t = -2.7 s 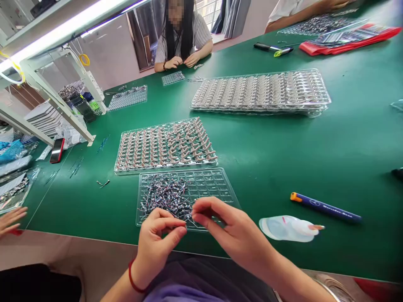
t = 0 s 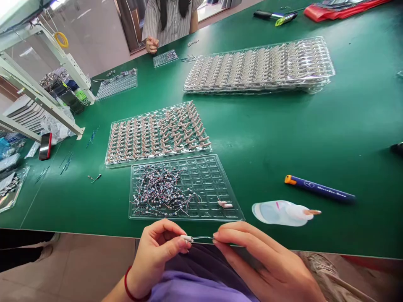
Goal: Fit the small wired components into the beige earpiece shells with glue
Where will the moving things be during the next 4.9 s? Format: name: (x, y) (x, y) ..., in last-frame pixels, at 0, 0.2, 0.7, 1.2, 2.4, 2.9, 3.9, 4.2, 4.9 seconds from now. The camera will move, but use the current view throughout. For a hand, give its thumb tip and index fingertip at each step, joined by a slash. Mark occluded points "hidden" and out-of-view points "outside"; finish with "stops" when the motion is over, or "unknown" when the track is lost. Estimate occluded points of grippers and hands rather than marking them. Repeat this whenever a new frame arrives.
beige earpiece shell: (186, 239) (187, 239) (187, 237) (186, 237) (195, 247) (200, 248) (201, 251) (202, 252) (202, 255)
small wired component: (205, 238) (205, 238) (207, 239) (205, 240) (205, 244) (205, 245) (208, 250) (207, 252) (207, 254)
left hand: (188, 240)/(183, 238) (188, 240)/(183, 238) (189, 241)/(182, 238) (187, 242)/(182, 238) (190, 235)/(194, 246) (199, 248)/(199, 252) (205, 255)/(204, 257) (203, 255)/(204, 257) (204, 259)/(203, 261)
right hand: (222, 243)/(216, 242) (223, 243)/(217, 243) (230, 254)/(215, 250) (233, 259)/(214, 254) (219, 243)/(211, 250) (219, 244)/(210, 253) (214, 248)/(210, 257) (216, 251)/(210, 257) (214, 254)/(207, 259)

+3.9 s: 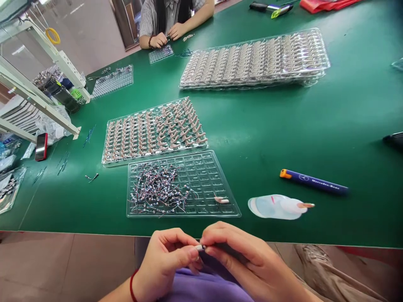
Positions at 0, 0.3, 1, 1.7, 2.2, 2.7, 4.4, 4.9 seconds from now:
translucent glue bottle: (278, 206) (278, 206) (278, 206) (278, 206) (278, 206) (276, 223) (234, 257) (286, 224)
beige earpiece shell: (198, 247) (198, 249) (198, 251) (197, 252) (193, 245) (181, 226) (182, 227) (185, 243)
left hand: (201, 251)/(200, 253) (199, 251)/(201, 253) (200, 255)/(200, 257) (200, 257)/(198, 256) (192, 248)/(193, 247) (176, 232)/(182, 228) (177, 232)/(182, 227) (179, 248)/(186, 240)
right hand: (210, 244)/(206, 253) (212, 247)/(206, 253) (210, 250)/(203, 255) (211, 250)/(204, 258) (243, 242)/(247, 242) (253, 236)/(255, 208) (232, 267)/(226, 241) (261, 234)/(272, 219)

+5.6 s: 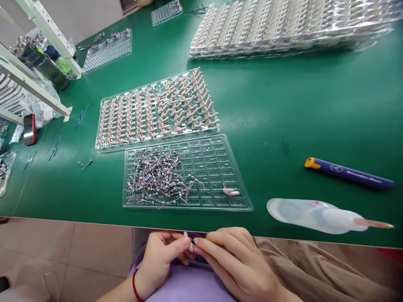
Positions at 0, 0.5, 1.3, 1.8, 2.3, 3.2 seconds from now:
beige earpiece shell: (189, 243) (189, 243) (190, 241) (187, 245) (179, 219) hidden
small wired component: hidden hidden hidden hidden (185, 176) (193, 197)
left hand: (191, 241)/(193, 249) (191, 239)/(193, 248) (191, 235)/(193, 246) (193, 252)/(188, 248) (182, 227)/(182, 221) (153, 93)/(154, 93)
right hand: (209, 246)/(197, 244) (202, 241)/(191, 242) (203, 238)/(193, 243) (210, 199)/(197, 196) (193, 174)/(186, 180) (206, 201)/(204, 204)

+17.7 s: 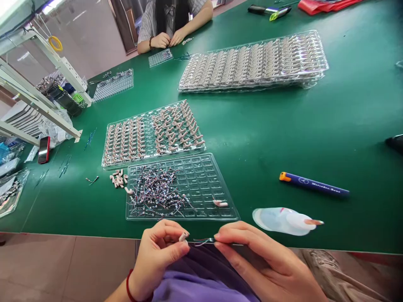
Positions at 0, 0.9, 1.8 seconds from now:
beige earpiece shell: (184, 237) (189, 244) (194, 248)
left hand: (190, 249)/(185, 236) (192, 249)/(193, 247) (194, 250)/(199, 247)
right hand: (222, 245)/(219, 247) (226, 251)/(216, 250) (225, 247)/(215, 247)

